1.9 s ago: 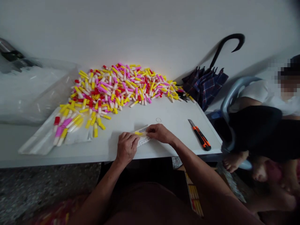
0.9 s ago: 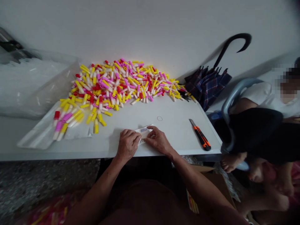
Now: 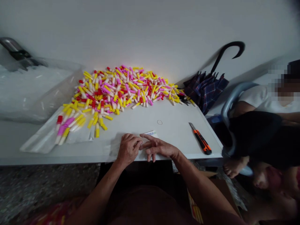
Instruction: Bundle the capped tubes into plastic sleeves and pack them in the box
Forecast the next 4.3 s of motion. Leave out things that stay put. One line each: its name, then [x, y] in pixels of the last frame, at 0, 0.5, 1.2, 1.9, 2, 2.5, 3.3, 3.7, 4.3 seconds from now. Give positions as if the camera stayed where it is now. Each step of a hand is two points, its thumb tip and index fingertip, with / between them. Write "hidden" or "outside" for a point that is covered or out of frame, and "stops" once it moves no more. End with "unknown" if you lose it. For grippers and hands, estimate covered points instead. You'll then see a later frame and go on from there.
clear plastic sleeve: [141, 140] [129, 146] stops
pink-capped tube: hidden [152, 103] [162, 127] [145, 136] [145, 135] [144, 143] [146, 137] stops
right hand: [147, 153]/[139, 136] [150, 105]/[151, 102] [165, 130]/[164, 129] [151, 138]/[153, 137] [152, 137]/[153, 137] [150, 140]/[152, 136] [149, 142]/[148, 133] [154, 135]/[151, 126] [152, 140]/[147, 133]

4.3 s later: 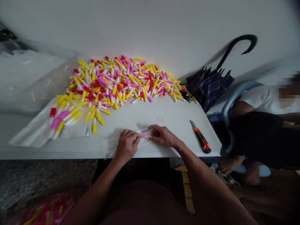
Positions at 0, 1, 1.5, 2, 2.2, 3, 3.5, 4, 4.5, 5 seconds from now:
pink-capped tube: hidden [150, 98] [150, 98] [151, 99] [158, 105] [163, 110] [156, 135] [144, 136] hidden hidden
right hand: [152, 138]/[148, 130] [151, 145]/[143, 130] [154, 135]/[147, 128] [150, 99]/[152, 101] [159, 104]/[159, 106] [165, 114]/[167, 115] [160, 138]/[164, 139] [152, 140]/[153, 138] [152, 146]/[146, 139] [149, 138]/[145, 133]

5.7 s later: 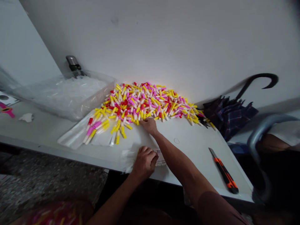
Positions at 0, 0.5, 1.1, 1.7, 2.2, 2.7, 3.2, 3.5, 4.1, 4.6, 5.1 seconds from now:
clear plastic sleeve: [138, 159] [146, 158] [148, 159] [147, 158] [144, 159] [141, 159] [148, 159] [149, 159] [152, 158] [149, 157] [150, 156]
yellow-capped tube: [146, 120] [177, 142] [161, 153] [159, 156] hidden hidden hidden hidden [160, 156] [157, 156] hidden
red-capped tube: hidden hidden hidden hidden hidden hidden [186, 142] [185, 144] [180, 154] [163, 154] [163, 157]
left hand: [157, 156]/[157, 159] [158, 155]/[158, 159] [159, 156]/[159, 157] [158, 156]/[159, 159] [160, 157]/[158, 160] [160, 157]/[158, 160] [160, 156]/[159, 159] [161, 156]/[159, 158] [142, 150]/[141, 140] [140, 151]/[138, 144] [164, 158]/[162, 155]
right hand: [141, 121]/[144, 125] [179, 148]/[180, 149] [166, 158]/[166, 159] [169, 160]/[163, 152] [168, 132]/[167, 132] [159, 116]/[160, 118] [193, 139]/[190, 138] [185, 143]/[186, 139] [185, 158]/[185, 161] [169, 159]/[168, 160] [170, 161]/[168, 153]

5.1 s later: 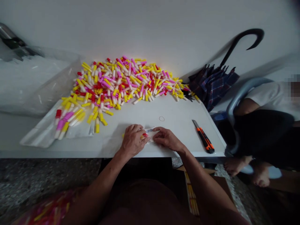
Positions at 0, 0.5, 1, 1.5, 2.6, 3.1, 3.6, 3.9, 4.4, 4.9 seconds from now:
clear plastic sleeve: [135, 138] [135, 137] [131, 137] [126, 142] [133, 137] [133, 137] [133, 138] [133, 138] [129, 139] [129, 138]
red-capped tube: hidden hidden hidden hidden [148, 132] [147, 132] [146, 135] [146, 134] [143, 136] [143, 136]
left hand: [148, 137]/[146, 134] [146, 134]/[146, 136] [144, 133]/[143, 136] [143, 133]/[144, 136] [143, 132]/[143, 134] [145, 133]/[145, 135] [145, 134]/[144, 136] [144, 134]/[144, 136] [142, 134]/[142, 136] [141, 132]/[141, 136]
right hand: [154, 139]/[152, 132] [155, 143]/[151, 131] [152, 138]/[147, 129] [145, 81]/[145, 78] [153, 134]/[152, 134] [152, 137]/[151, 135] [151, 139]/[150, 135] [151, 142]/[148, 132] [145, 140]/[143, 129] [148, 145]/[147, 128]

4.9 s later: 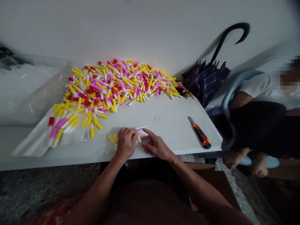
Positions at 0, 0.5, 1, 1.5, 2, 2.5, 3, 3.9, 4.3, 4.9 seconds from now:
clear plastic sleeve: [125, 140] [126, 139] [127, 140] [127, 140] [127, 149] [137, 165] [135, 152] [118, 161] outside outside
white printed card: [142, 133] [143, 131] [144, 128] [143, 127] [140, 130] [143, 138] [163, 117] stops
yellow-capped tube: hidden hidden hidden hidden [122, 155] [135, 175] [133, 162] hidden hidden hidden
pink-capped tube: hidden hidden hidden hidden [124, 150] [136, 169] [134, 159] hidden hidden hidden
pink-capped tube: hidden hidden hidden hidden [127, 147] [138, 163] [134, 154] hidden hidden hidden
yellow-capped tube: hidden hidden hidden hidden [131, 144] [139, 158] [135, 148] [118, 161] hidden hidden
red-capped tube: hidden hidden hidden hidden [134, 141] [140, 153] [136, 144] [120, 155] outside outside
red-capped tube: [138, 137] [139, 134] [139, 131] [138, 135] [136, 138] [141, 148] [137, 140] [120, 150] outside outside
left hand: [137, 133]/[137, 137] [138, 132]/[138, 136] [139, 130]/[139, 133] [138, 130]/[139, 132] [140, 134]/[136, 137] [145, 143]/[142, 147] [136, 134]/[136, 138] [109, 168]/[116, 153] outside outside
right hand: [144, 145]/[142, 129] [142, 143]/[144, 128] [143, 140]/[144, 127] [141, 136]/[142, 124] [148, 134]/[148, 124] [145, 130]/[147, 137] [172, 104]/[174, 106] [127, 144]/[123, 148] outside outside

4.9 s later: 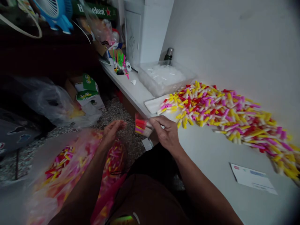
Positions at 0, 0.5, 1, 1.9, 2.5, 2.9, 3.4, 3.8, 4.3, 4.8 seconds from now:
clear plastic sleeve: [143, 127] [143, 139] [151, 142] [158, 150] [157, 150] [157, 152] [159, 161] [176, 167] [179, 199] [182, 204]
yellow-capped tube: hidden hidden hidden [156, 158] [156, 157] [155, 159] [157, 169] [173, 175] [175, 207] [179, 213]
pink-capped tube: hidden hidden hidden [157, 154] [157, 153] [156, 155] [159, 165] [174, 170] [178, 202] [181, 208]
pink-capped tube: hidden hidden hidden [158, 150] [157, 150] [157, 152] [160, 161] [177, 166] [180, 197] [183, 202]
yellow-capped tube: hidden hidden hidden [158, 147] [158, 147] [159, 148] [161, 157] [178, 161] [182, 192] [185, 197]
red-capped tube: [144, 127] [144, 138] [152, 141] [159, 144] [159, 143] [160, 146] [162, 154] [180, 158] [184, 187] [187, 192]
red-capped tube: [144, 122] [145, 134] [153, 137] [160, 139] [161, 140] [163, 142] [164, 151] [182, 155] [186, 183] [189, 188]
left hand: [120, 121]/[123, 122] [138, 135]/[141, 129] [151, 132]/[151, 133] [159, 135]/[157, 136] [159, 136]/[157, 138] [160, 139]/[159, 140] [163, 147]/[162, 147] [182, 151]/[179, 150] [183, 177]/[182, 177] [183, 193]/[179, 187]
right hand: [150, 123]/[145, 125] [150, 129]/[147, 131] [159, 134]/[155, 132] [168, 135]/[165, 138] [167, 139]/[163, 140] [169, 139]/[165, 141] [170, 148]/[165, 150] [188, 152]/[183, 153] [200, 190]/[191, 184] [207, 205]/[196, 201]

